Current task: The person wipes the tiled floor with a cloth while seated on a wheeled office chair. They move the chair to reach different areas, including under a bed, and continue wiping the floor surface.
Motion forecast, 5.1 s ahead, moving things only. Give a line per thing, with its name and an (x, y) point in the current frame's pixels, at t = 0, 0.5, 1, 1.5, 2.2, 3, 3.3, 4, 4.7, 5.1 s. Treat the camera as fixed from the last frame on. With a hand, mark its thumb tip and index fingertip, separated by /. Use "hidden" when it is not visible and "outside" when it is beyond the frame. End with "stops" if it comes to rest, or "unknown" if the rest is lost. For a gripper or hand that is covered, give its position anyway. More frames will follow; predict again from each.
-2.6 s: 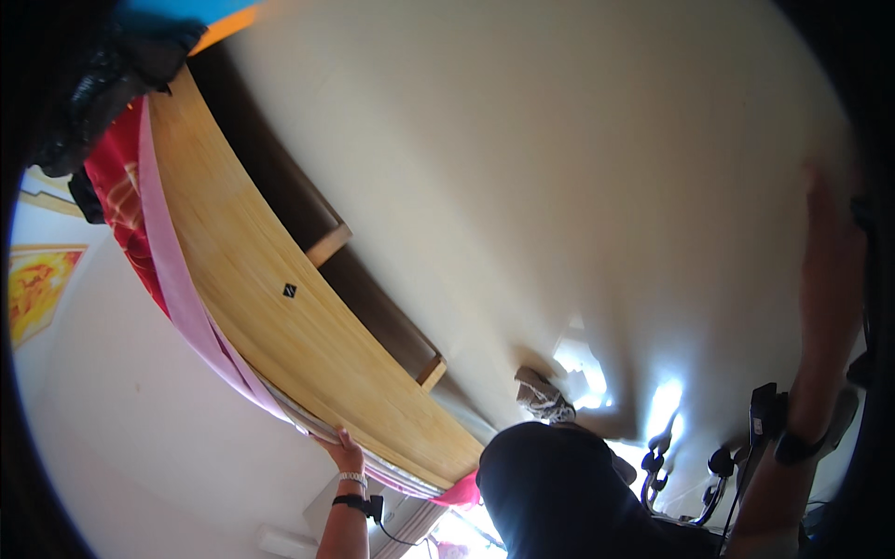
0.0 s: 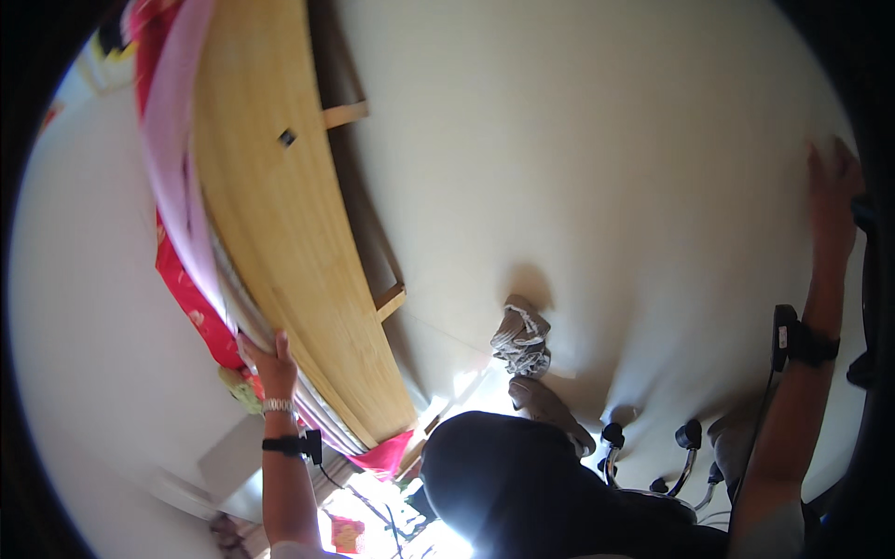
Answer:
grey cleaning cloth: (520, 337) (520, 337) (520, 337) (536, 300) (566, 348) (557, 503) (522, 496) (494, 423) (453, 380) hidden
left hand: (280, 331)/(237, 331) (292, 300)/(242, 297) (465, 370)/(454, 351) (545, 314)/(531, 300) (583, 364)/(578, 354) (428, 401)/(462, 400) (447, 408)/(486, 396) (449, 420)/(484, 384) (462, 366)/(450, 368) (436, 311)/(425, 315)

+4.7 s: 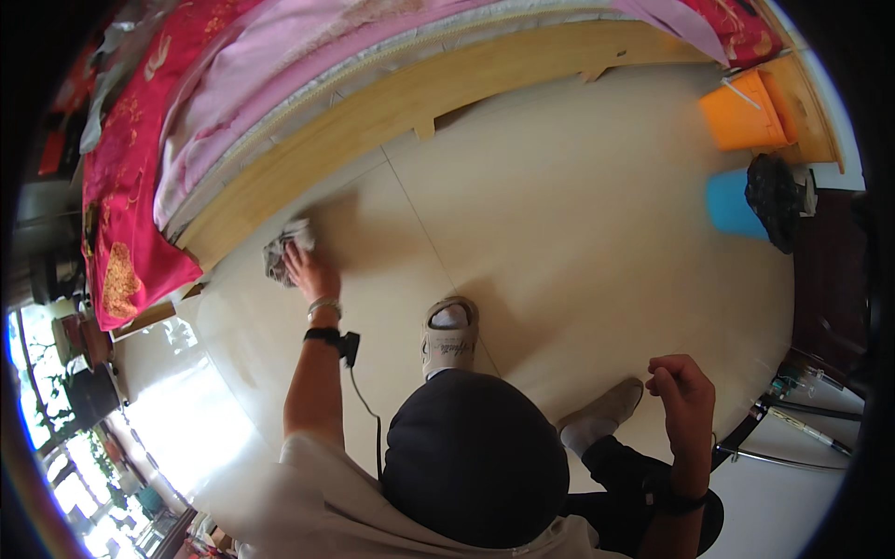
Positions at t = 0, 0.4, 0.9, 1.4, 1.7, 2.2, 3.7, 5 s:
grey cleaning cloth: (287, 252) hidden hidden hidden hidden (440, 168) hidden (526, 180)
left hand: (313, 246)/(291, 237) (338, 176)/(316, 167) (378, 137)/(363, 130) (397, 136)/(388, 131) (398, 150)/(393, 138) (462, 214)/(470, 188) (462, 96)/(457, 75) (530, 198)/(519, 193)
right hand: (660, 372)/(655, 367) (647, 362)/(643, 355) (639, 350)/(634, 345) (638, 345)/(630, 338) (645, 355)/(638, 348) (649, 366)/(641, 361) (626, 359)/(621, 352) (635, 370)/(630, 364)

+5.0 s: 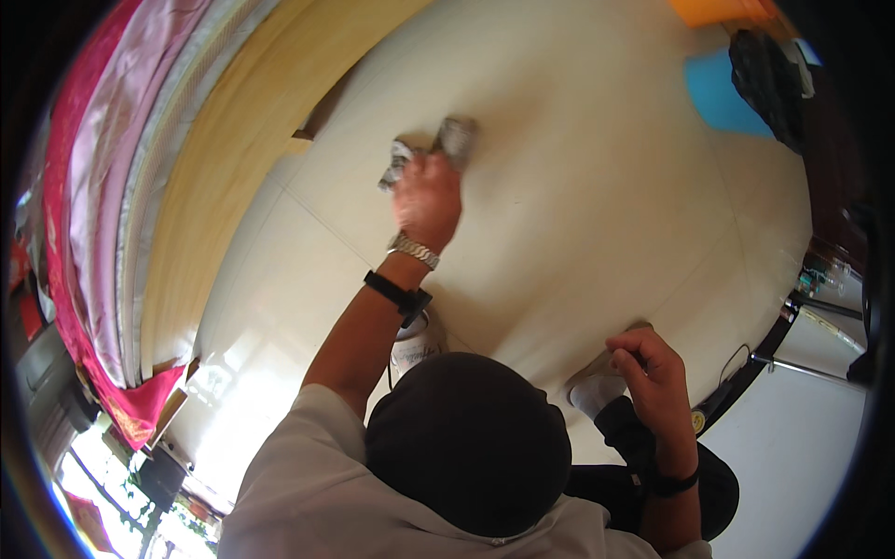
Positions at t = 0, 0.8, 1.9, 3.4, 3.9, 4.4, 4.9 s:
grey cleaning cloth: (434, 148) hidden (530, 197) (440, 87) (539, 225) (408, 280) (301, 194)
left hand: (449, 164)/(435, 162) (337, 49)/(318, 55) (539, 229)/(563, 209) (437, 104)/(443, 78) (526, 240)/(551, 227) (372, 266)/(387, 248) (287, 178)/(277, 169)
right hand: (619, 355)/(612, 347) (633, 357)/(629, 347) (634, 370)/(630, 358) (604, 364)/(600, 353) (605, 368)/(603, 357) (589, 372)/(585, 360) (573, 375)/(568, 363)

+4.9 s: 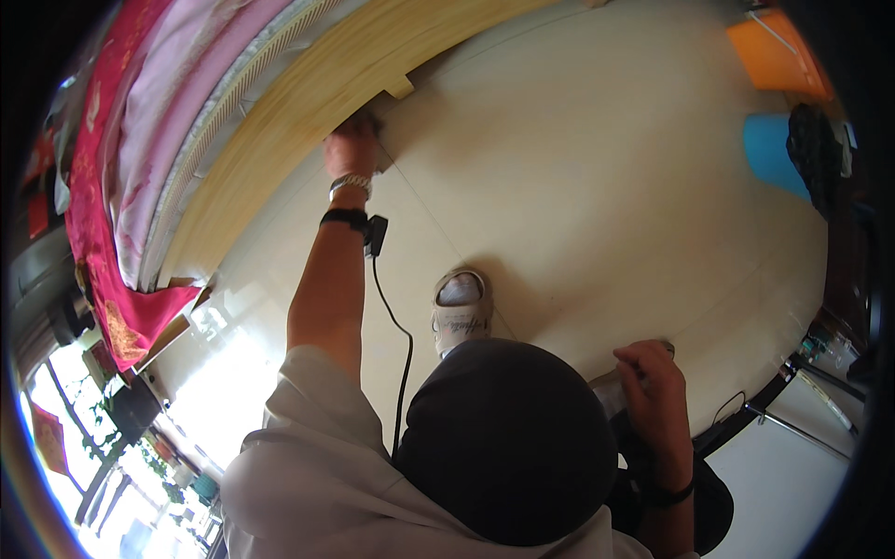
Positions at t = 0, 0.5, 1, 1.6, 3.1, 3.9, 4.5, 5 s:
grey cleaning cloth: (372, 143) (494, 161) (536, 245) (319, 206) (251, 285) (437, 176) (610, 240) (448, 113)
left hand: (363, 122)/(353, 112) (494, 195)/(500, 160) (515, 240)/(530, 222) (320, 218)/(310, 200) (259, 287)/(252, 283) (460, 210)/(448, 179) (594, 245)/(602, 232) (453, 117)/(437, 94)
right hand: (626, 366)/(623, 353) (625, 371)/(622, 358) (626, 367)/(624, 355) (618, 367)/(615, 354) (606, 368)/(603, 351) (614, 369)/(612, 354) (625, 365)/(626, 349) (616, 365)/(616, 350)

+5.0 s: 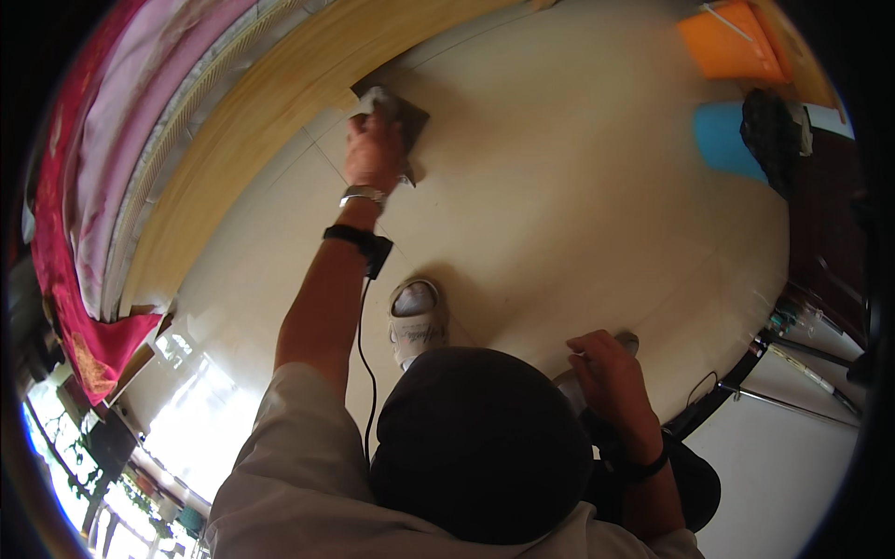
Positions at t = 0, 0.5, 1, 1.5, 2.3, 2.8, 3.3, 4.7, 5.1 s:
grey cleaning cloth: (393, 123) (539, 256) (244, 319) (242, 216) (470, 134) (502, 247) (241, 370) (513, 200) (533, 225)
left hand: (398, 126)/(383, 104) (527, 247)/(538, 235) (219, 326)/(221, 318) (242, 217)/(229, 206) (473, 163)/(472, 130) (475, 231)/(497, 213) (222, 371)/(224, 359) (490, 176)/(504, 165) (521, 200)/(529, 194)
right hand: (577, 360)/(575, 345) (585, 356)/(583, 342) (578, 355)/(575, 341) (569, 355)/(565, 341) (575, 359)/(573, 345) (583, 356)/(579, 342) (570, 359)/(566, 344) (535, 213)/(557, 194) (559, 219)/(533, 202)

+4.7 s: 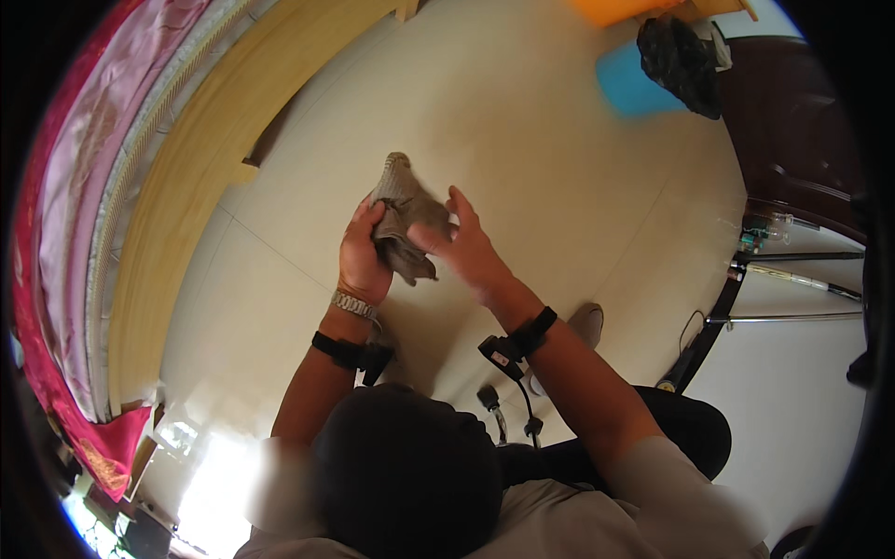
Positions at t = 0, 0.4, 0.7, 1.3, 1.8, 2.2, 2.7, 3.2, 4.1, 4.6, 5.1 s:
grey cleaning cloth: (407, 218) (429, 236) (521, 218) (643, 213) (468, 180) (459, 237) (581, 198) (480, 238) (481, 173) (526, 162) (578, 93)
left hand: (377, 204)/(390, 188) (407, 218)/(421, 207) (400, 234)/(411, 225) (314, 374)/(324, 386) (303, 384)/(311, 384) (307, 369)/(310, 370) (298, 392)/(302, 392) (299, 376)/(301, 378) (158, 354)/(163, 340) (144, 360)/(142, 330) (92, 320)/(78, 293)
right hand: (423, 224)/(454, 196) (447, 222)/(426, 213) (529, 216)/(527, 186) (638, 220)/(653, 214) (486, 205)/(477, 184) (481, 252)/(471, 225) (577, 221)/(579, 198) (500, 252)/(489, 227) (499, 199)/(485, 173) (541, 174)/(533, 148) (574, 98)/(584, 84)

